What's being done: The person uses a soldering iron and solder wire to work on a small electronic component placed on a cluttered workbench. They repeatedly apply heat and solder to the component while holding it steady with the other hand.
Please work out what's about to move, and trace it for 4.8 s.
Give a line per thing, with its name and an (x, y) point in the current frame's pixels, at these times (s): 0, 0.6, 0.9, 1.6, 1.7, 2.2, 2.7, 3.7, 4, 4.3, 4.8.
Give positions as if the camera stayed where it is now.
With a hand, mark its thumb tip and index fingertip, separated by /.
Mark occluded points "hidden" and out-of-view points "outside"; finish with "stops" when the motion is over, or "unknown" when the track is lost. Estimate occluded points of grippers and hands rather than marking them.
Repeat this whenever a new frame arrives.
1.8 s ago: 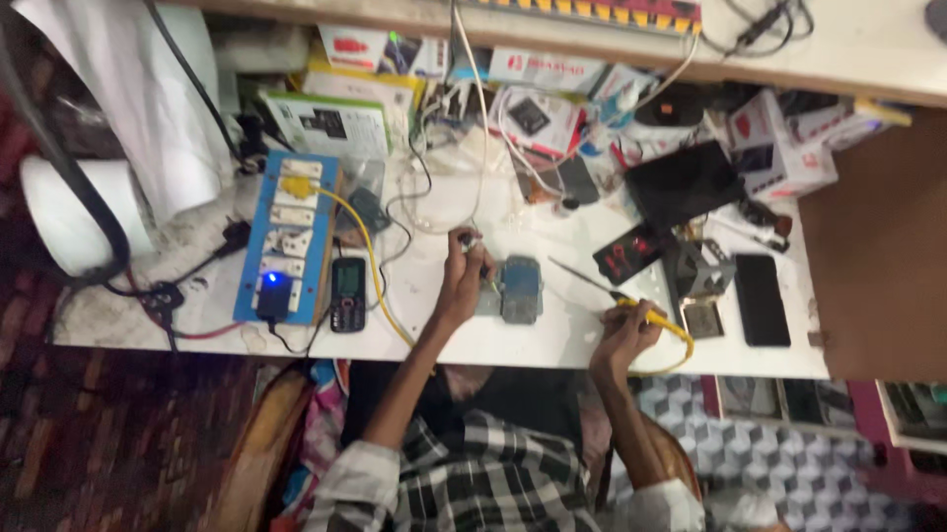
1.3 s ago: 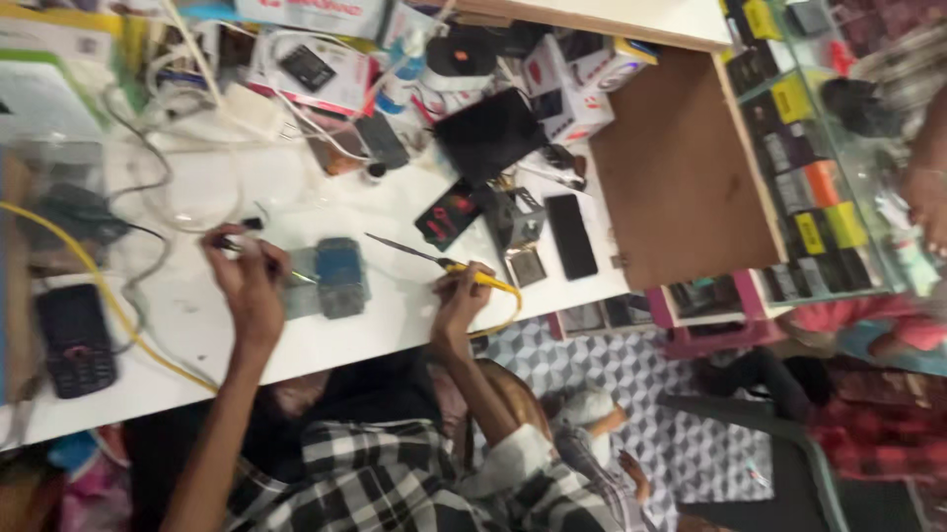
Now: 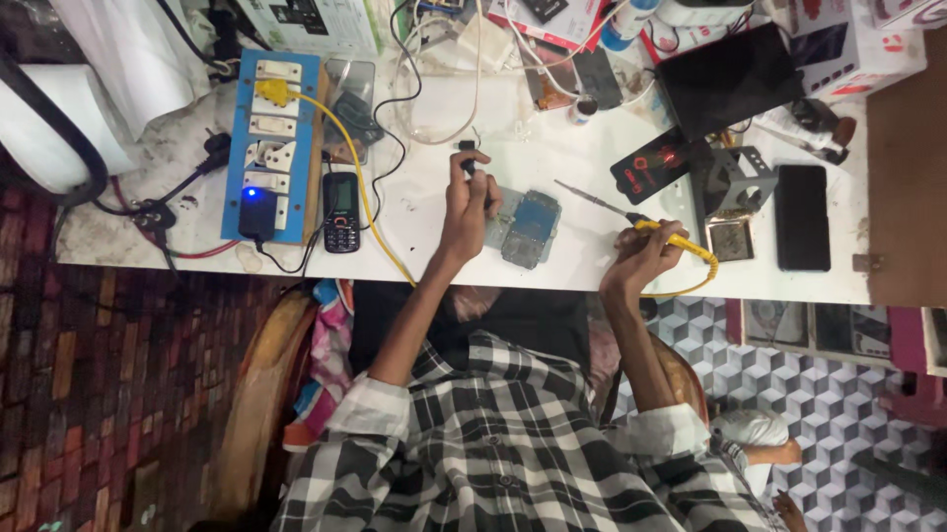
yellow soldering iron: (642, 222) (651, 234) (658, 236) (652, 235) (654, 235) (648, 235) (656, 240) (655, 241) (654, 241) (651, 239) (649, 233)
dark-handled screwdriver: (473, 174) (469, 184) (473, 192) (496, 186) (496, 188) (483, 202) (477, 206) (483, 205) (484, 206) (485, 206) (480, 200)
left hand: (483, 164)/(491, 156) (477, 180)/(484, 173) (482, 189)/(487, 182) (507, 185)/(513, 176) (509, 189)/(514, 181) (499, 203)/(500, 193) (492, 208)/(493, 197) (498, 204)/(495, 203) (499, 205)/(497, 204) (500, 204)/(499, 199) (496, 198)/(493, 196)
right hand: (684, 217)/(667, 219) (687, 220)/(671, 230) (701, 223)/(681, 232) (688, 216)/(676, 222) (690, 215)/(678, 224) (684, 218)/(676, 224) (694, 225)/(680, 233) stops

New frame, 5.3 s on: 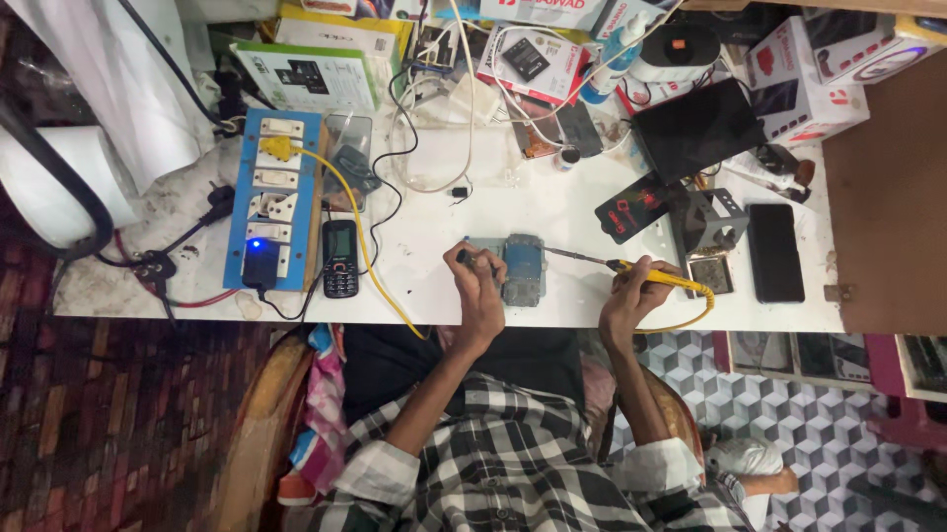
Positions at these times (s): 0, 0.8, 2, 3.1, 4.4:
right hand: (648, 258)/(647, 266) (648, 265)/(648, 272) (654, 277)/(657, 277) (648, 273)/(652, 274) (642, 270)/(644, 275)

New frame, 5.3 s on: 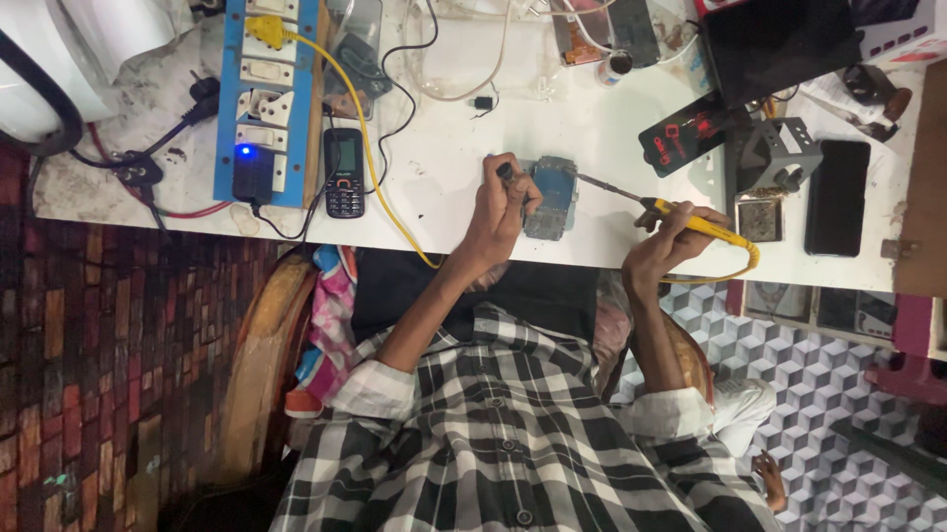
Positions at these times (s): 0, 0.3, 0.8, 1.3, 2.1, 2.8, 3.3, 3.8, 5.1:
yellow soldering iron: (666, 208) (663, 210) (666, 209) (657, 210) (637, 206) (641, 204) (642, 192) (640, 188) (653, 195)
dark-handled screwdriver: (507, 176) (507, 175) (507, 174) (506, 176) (503, 176) (504, 175) (504, 177) (502, 176) (491, 162)
left hand: (523, 176)/(519, 169) (523, 176)/(519, 170) (524, 175)/(519, 170) (524, 176)/(519, 171) (519, 177)/(514, 172) (520, 178)/(515, 173) (521, 178)/(516, 174) (520, 179)/(515, 175) (505, 153)/(513, 160)
right hand: (690, 205)/(690, 205) (685, 204)/(686, 207) (696, 208)/(694, 206) (676, 206)/(681, 209) (650, 203)/(665, 207) (656, 202)/(665, 206) (661, 190)/(663, 194) (661, 188)/(661, 191) (674, 187)/(673, 195)

